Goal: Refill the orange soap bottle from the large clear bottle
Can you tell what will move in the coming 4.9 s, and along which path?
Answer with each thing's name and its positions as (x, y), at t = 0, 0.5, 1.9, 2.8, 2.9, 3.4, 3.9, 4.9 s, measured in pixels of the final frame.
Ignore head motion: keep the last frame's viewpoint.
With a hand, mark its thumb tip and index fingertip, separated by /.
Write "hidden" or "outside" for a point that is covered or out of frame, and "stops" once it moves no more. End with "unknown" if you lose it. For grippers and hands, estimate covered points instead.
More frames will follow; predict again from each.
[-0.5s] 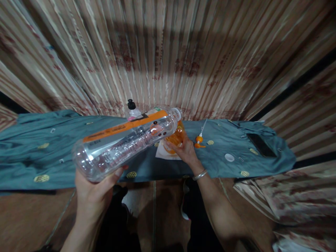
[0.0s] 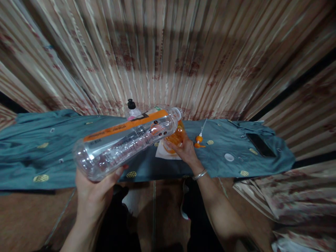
large clear bottle with orange label: (128, 144) (128, 144) (133, 147) (132, 144) (133, 145) (136, 145) (132, 147) (118, 142)
orange soap bottle: (175, 137) (175, 137) (176, 133) (176, 129) (176, 129) (176, 129) (176, 129) hidden
left hand: (125, 165)/(109, 145) (125, 166)/(109, 146) (127, 162)/(117, 150) (119, 162)/(115, 148) (119, 161)/(117, 147) (117, 161)/(117, 146) (127, 164)/(112, 147) (105, 159)/(100, 148)
right hand: (165, 142)/(172, 130) (165, 142)/(172, 130) (163, 146)/(173, 131) (174, 140)/(189, 127) (175, 143)/(191, 126) (132, 150)/(141, 125) (131, 134)/(138, 121) unknown

